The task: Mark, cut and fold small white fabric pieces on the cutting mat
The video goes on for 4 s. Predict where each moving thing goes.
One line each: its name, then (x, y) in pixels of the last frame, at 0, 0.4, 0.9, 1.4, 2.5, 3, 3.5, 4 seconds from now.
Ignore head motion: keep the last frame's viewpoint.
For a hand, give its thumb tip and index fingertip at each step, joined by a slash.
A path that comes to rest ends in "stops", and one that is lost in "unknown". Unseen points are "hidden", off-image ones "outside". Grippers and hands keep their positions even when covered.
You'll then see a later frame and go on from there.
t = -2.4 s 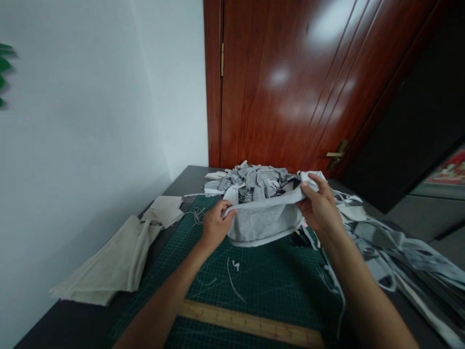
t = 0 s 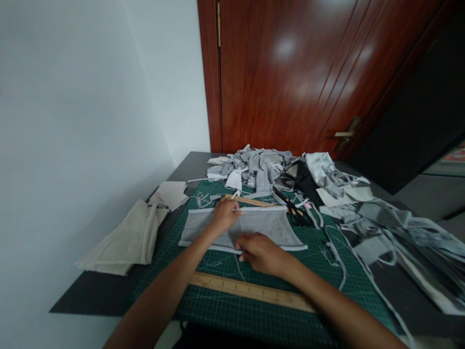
light gray fabric piece: (246, 227) (234, 225) (247, 223) (265, 230) (260, 207) (259, 207) stops
left hand: (240, 212)/(239, 210) (226, 189)/(226, 195) (227, 187)/(228, 191) (236, 210)/(241, 203) (224, 192)/(217, 188) (221, 187)/(217, 187) (216, 187)/(215, 187) (224, 185)/(213, 183)
right hand: (243, 257)/(237, 254) (268, 225)/(258, 225) (285, 208)/(286, 208) (289, 206)/(295, 204) (303, 199)/(311, 198) (306, 200)/(308, 201) (303, 198)/(305, 197) (296, 195)/(301, 198)

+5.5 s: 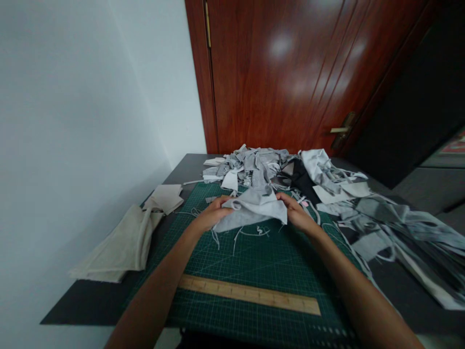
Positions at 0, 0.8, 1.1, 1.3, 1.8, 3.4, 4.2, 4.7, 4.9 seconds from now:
right hand: (270, 208)/(269, 205) (272, 196)/(273, 195) (279, 192)/(278, 192) (282, 190)/(281, 193) (289, 188)/(291, 186) (292, 187)/(291, 191) (297, 186)/(297, 190) (293, 187)/(291, 191) (276, 193)/(284, 195)

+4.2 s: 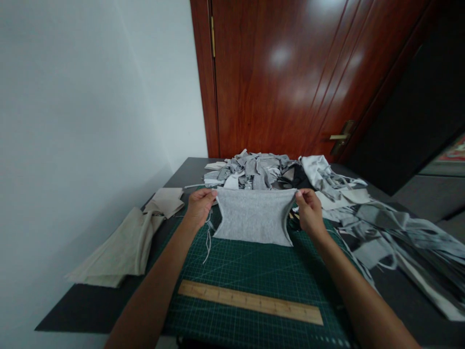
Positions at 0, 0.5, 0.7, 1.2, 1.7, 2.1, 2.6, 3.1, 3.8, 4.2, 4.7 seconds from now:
light gray fabric piece: (254, 216) (255, 219) (247, 221) (250, 220) (244, 215) (252, 218) (251, 217) (250, 215) (250, 214) (251, 215) (256, 215)
left hand: (218, 193)/(213, 194) (222, 193)/(216, 196) (221, 194)/(213, 195) (218, 197)/(210, 195) (213, 190)/(203, 189) (222, 197)/(215, 197) (220, 193)/(213, 192) (218, 191)/(210, 190) (218, 191)/(210, 191) (217, 192)/(211, 186) (221, 194)/(218, 194)
right hand: (298, 192)/(298, 195) (294, 192)/(292, 197) (277, 198)/(285, 200) (285, 197)/(291, 199) (286, 196)/(289, 198) (292, 194)/(293, 195) (291, 194)/(293, 196) (291, 194)/(292, 196) (291, 193)/(293, 193) stops

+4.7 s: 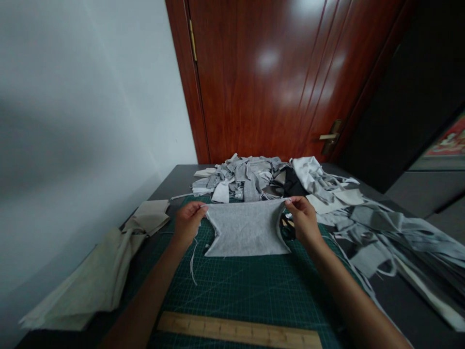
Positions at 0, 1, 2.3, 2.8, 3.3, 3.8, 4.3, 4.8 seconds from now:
light gray fabric piece: (247, 229) (246, 230) (245, 228) (243, 228) (244, 263) (242, 262) (242, 262) (244, 275)
left hand: (209, 208)/(206, 208) (207, 207)/(203, 207) (204, 206)/(201, 205) (203, 205)/(199, 204) (204, 225)/(201, 221) (203, 232)/(204, 232) (229, 230)/(235, 225) (241, 254)/(246, 254)
right hand: (286, 200)/(289, 203) (284, 201)/(288, 203) (286, 200)/(289, 201) (286, 200)/(290, 199) (279, 217)/(283, 218) (277, 228)/(278, 230) (277, 229)/(277, 230) (249, 239)/(245, 243)

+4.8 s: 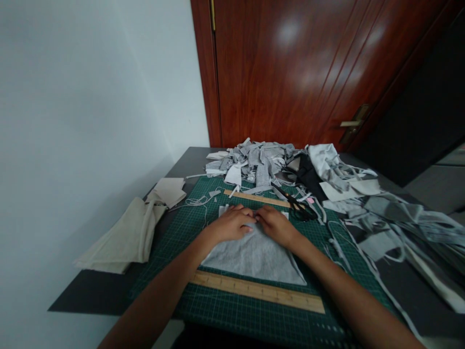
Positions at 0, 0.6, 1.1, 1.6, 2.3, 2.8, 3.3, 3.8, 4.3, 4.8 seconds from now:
left hand: (251, 228)/(255, 229) (240, 213)/(244, 219) (238, 214)/(244, 217) (242, 213)/(240, 215) (231, 210)/(229, 211) (221, 208)/(222, 206) (261, 231)/(260, 224) (271, 245)/(260, 216) (271, 249)/(264, 217) unknown
right hand: (259, 216)/(255, 220) (264, 215)/(261, 216) (269, 217)/(259, 217) (261, 215)/(261, 214) (264, 211)/(265, 213) (267, 212)/(269, 214) (267, 212)/(269, 213) (280, 215)/(279, 214) (271, 211)/(274, 206) (275, 213)/(276, 211)

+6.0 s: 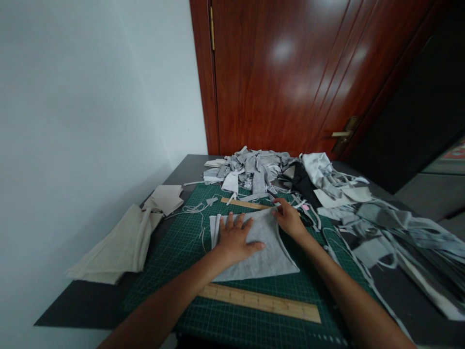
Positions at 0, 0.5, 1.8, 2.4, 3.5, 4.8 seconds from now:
light gray fabric piece: (252, 246) (244, 259) (243, 259) (243, 259) (244, 249) (248, 257)
left hand: (266, 247)/(253, 221) (253, 225)/(249, 203) (250, 213)/(250, 216) (249, 211)/(247, 215) (241, 209)/(240, 214) (254, 217)/(253, 219)
right hand: (274, 212)/(272, 204) (259, 213)/(260, 209) (251, 222)/(252, 224) (253, 220)/(256, 224) (276, 226)/(282, 229) (257, 217)/(259, 220)

